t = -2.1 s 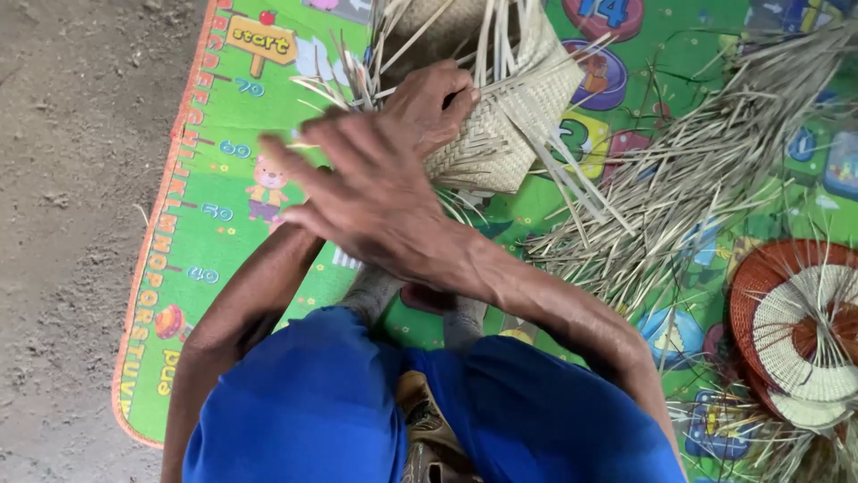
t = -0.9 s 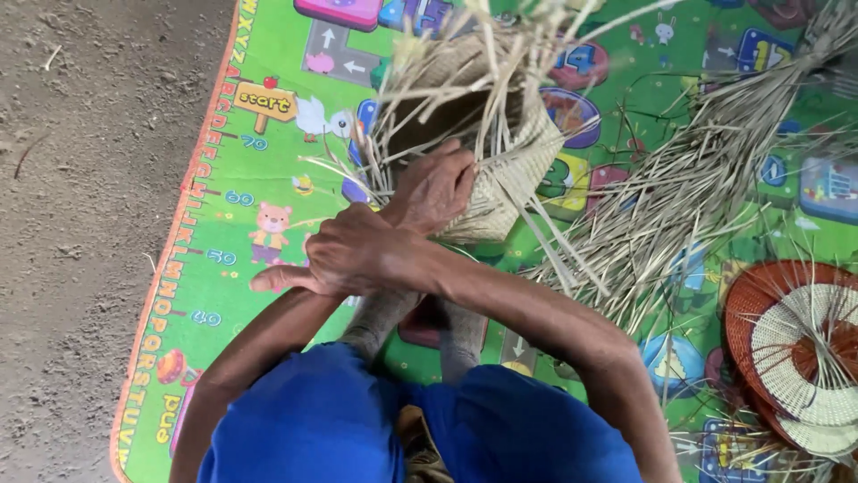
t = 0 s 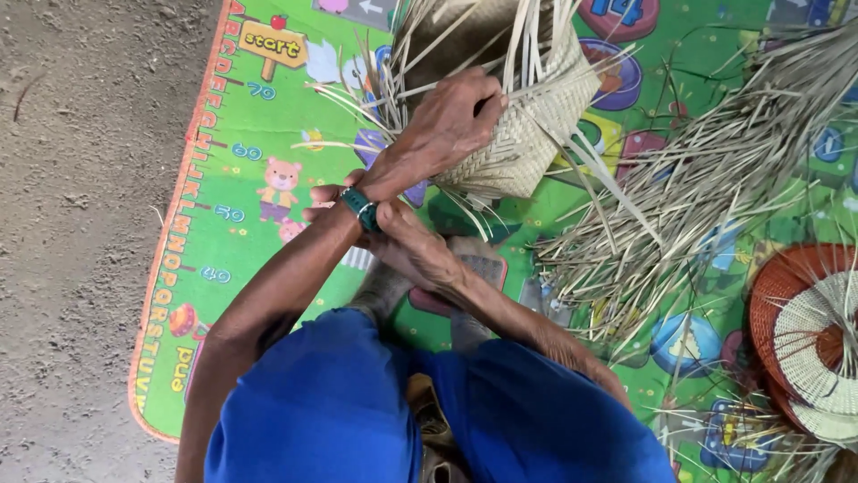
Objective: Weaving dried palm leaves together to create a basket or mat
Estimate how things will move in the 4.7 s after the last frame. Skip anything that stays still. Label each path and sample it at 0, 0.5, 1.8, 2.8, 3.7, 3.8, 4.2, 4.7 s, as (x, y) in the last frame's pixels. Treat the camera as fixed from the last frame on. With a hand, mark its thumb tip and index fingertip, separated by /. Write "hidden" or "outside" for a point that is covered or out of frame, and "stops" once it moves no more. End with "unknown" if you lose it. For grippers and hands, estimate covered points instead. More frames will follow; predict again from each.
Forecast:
partly woven palm-leaf basket: (496, 81) (493, 75) (502, 91) (504, 113) (495, 117) (493, 118) stops
left hand: (503, 100)/(489, 117) (489, 77)/(486, 89) (493, 100)/(488, 99) (481, 138)/(455, 146) (486, 166)/(487, 162) (487, 167)/(476, 165) (457, 172)/(470, 183) (467, 178)/(476, 179)
right hand: (384, 210)/(342, 181) (335, 216)/(310, 199) (352, 243)/(342, 233) (612, 175)/(626, 156) (491, 156)/(493, 128) (488, 154)/(492, 151) (490, 146)/(482, 140) (492, 162)/(484, 157)

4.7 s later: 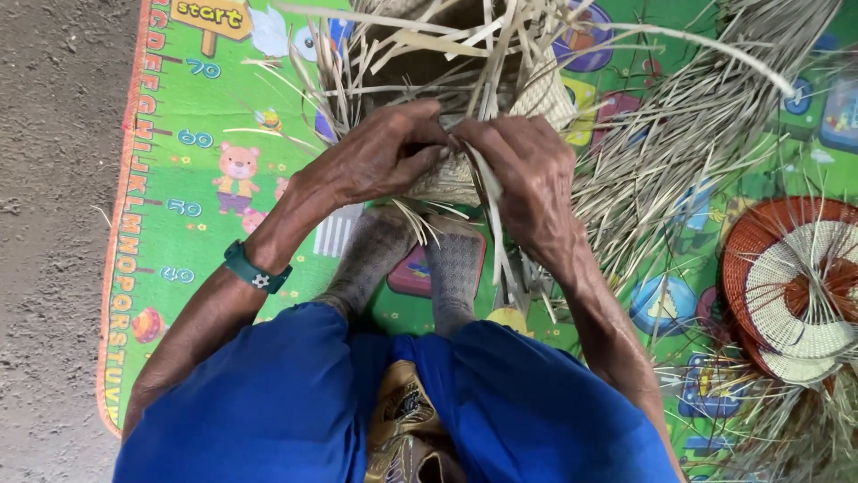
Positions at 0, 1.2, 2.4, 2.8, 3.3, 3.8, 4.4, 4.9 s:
partly woven palm-leaf basket: (456, 83) (456, 95) (445, 97) (446, 92) (444, 98) stops
left hand: (435, 156)/(446, 157) (448, 133)/(440, 148) (437, 150)/(430, 155) (441, 153)/(445, 144) (452, 143)/(450, 136) (449, 139)/(442, 148) (451, 144)/(425, 160) (452, 147)/(422, 161)
right hand: (463, 139)/(454, 133) (466, 172)/(471, 134) (462, 150)/(462, 143) (454, 148)/(457, 106) (457, 161)/(445, 136) (450, 182)/(448, 170) (447, 190)/(472, 157) (465, 169)/(476, 151)

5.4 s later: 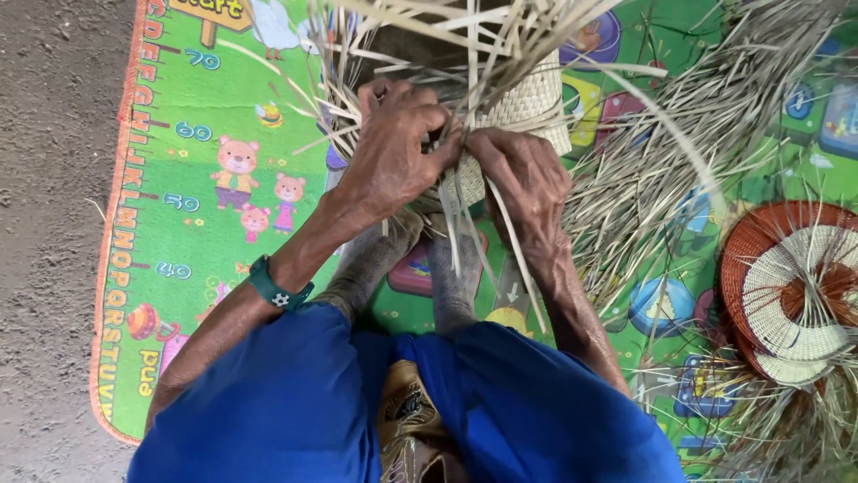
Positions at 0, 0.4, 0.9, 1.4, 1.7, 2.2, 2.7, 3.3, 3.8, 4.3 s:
partly woven palm-leaf basket: (453, 91) (454, 92) (455, 95) (458, 96) (459, 90) (460, 83) (518, 67) (504, 54) (485, 57) (493, 60)
left hand: (464, 140)/(440, 149) (459, 143)/(440, 154) (457, 142)/(440, 148) (459, 144)/(459, 133) (464, 145)/(466, 136) (443, 118)/(423, 123) (541, 86)/(540, 70) (446, 89)/(434, 71) (460, 116)/(454, 85) (458, 110)/(447, 74)
right hand: (477, 150)/(470, 141) (506, 137)/(510, 139) (476, 159)/(471, 147) (479, 150)/(477, 136) (470, 147)/(472, 131) (449, 181)/(438, 165) (482, 180)/(485, 159) (555, 151)/(554, 150) (469, 105)/(434, 95) (467, 90)/(455, 93)

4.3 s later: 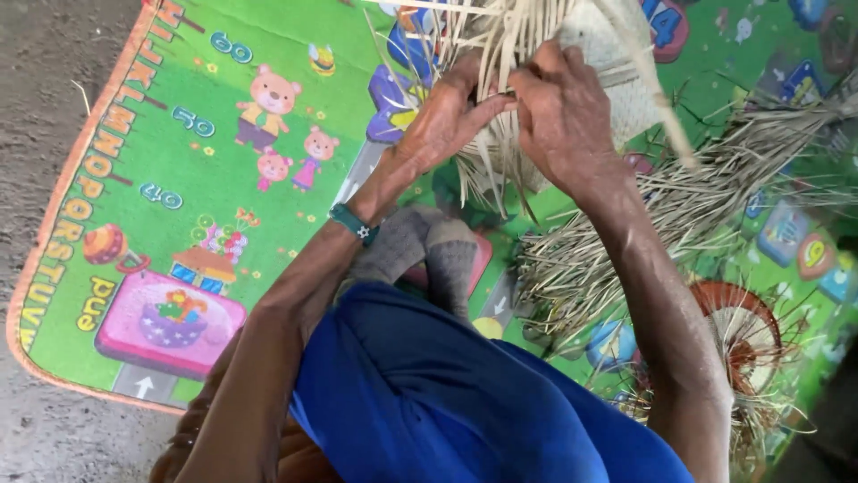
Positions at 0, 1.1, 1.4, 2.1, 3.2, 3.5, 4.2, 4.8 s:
partly woven palm-leaf basket: (563, 78) (572, 68) (560, 64) (550, 56) (567, 53) (571, 57) (569, 61) (567, 63)
left hand: (515, 110)/(512, 73) (501, 78)/(482, 118) (488, 103)/(486, 91) (452, 101)/(444, 118) (482, 129)/(493, 113) (480, 133)/(497, 114) (482, 134)/(490, 123) (494, 129)/(495, 126)
right hand: (528, 94)/(518, 93) (533, 95)/(526, 85) (537, 98)/(520, 73) (518, 89)/(485, 66) (510, 92)/(459, 97) (489, 96)/(471, 78) (515, 96)/(524, 100) (537, 97)/(542, 97)

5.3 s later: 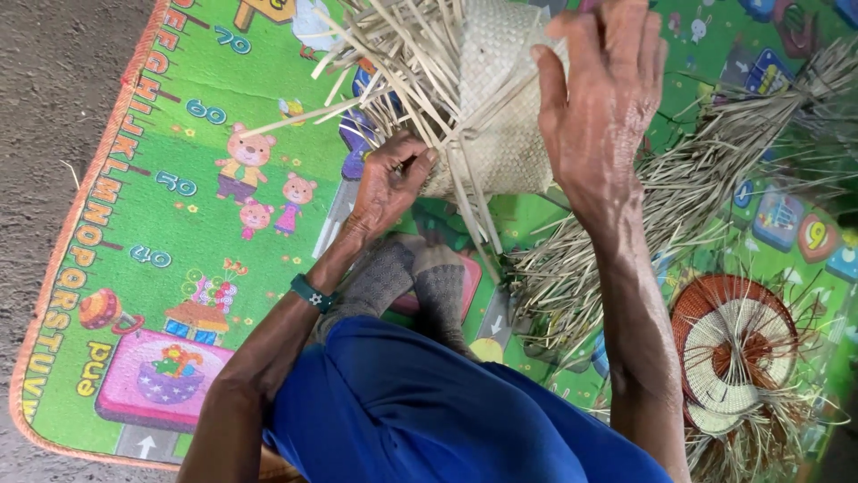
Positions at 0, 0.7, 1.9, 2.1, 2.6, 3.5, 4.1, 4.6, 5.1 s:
partly woven palm-leaf basket: (493, 94) (490, 102) (490, 109) (489, 109) (489, 100) (484, 108) stops
left hand: (436, 158)/(431, 165) (419, 162)/(416, 164) (413, 156)/(422, 162) (408, 150)/(422, 146) (420, 135)/(422, 144) (436, 153)/(433, 155) (406, 138)/(411, 153) (413, 147)/(412, 158) (415, 144)/(409, 154)
right hand: (539, 49)/(553, 34) (424, 143)/(431, 129) (419, 127)/(443, 133) (427, 144)/(430, 149) (438, 156)/(428, 158) (417, 114)/(406, 105) (429, 136)/(422, 136) (426, 139)/(430, 142) (444, 112)/(431, 97)

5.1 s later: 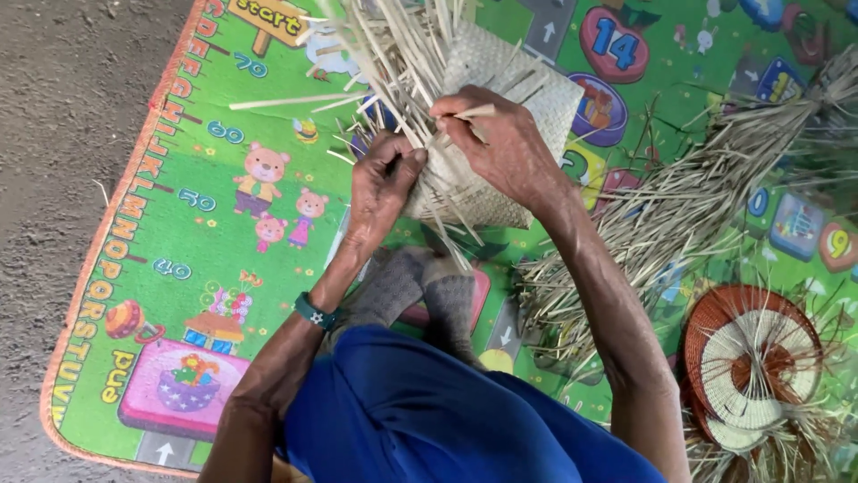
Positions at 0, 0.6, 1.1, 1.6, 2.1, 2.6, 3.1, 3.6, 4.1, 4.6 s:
partly woven palm-leaf basket: (485, 123) (484, 126) (472, 125) (474, 126) (472, 129) (467, 129) (471, 130) (466, 129) stops
left hand: (422, 157)/(416, 166) (419, 156)/(418, 167) (408, 142)/(412, 160) (417, 151)/(423, 165) (428, 163)/(431, 161) (413, 163)/(410, 160) (425, 159)/(425, 165) (405, 159)/(410, 165) (411, 166)/(406, 148) (415, 171)/(413, 170)
right hand: (448, 126)/(435, 112) (426, 150)/(429, 142) (444, 177)/(429, 170) (433, 152)/(428, 151) (419, 146)/(420, 144) (442, 146)/(407, 133) (419, 157)/(426, 158) (435, 189)/(439, 191) (466, 259)/(471, 246) (437, 175)/(417, 151)

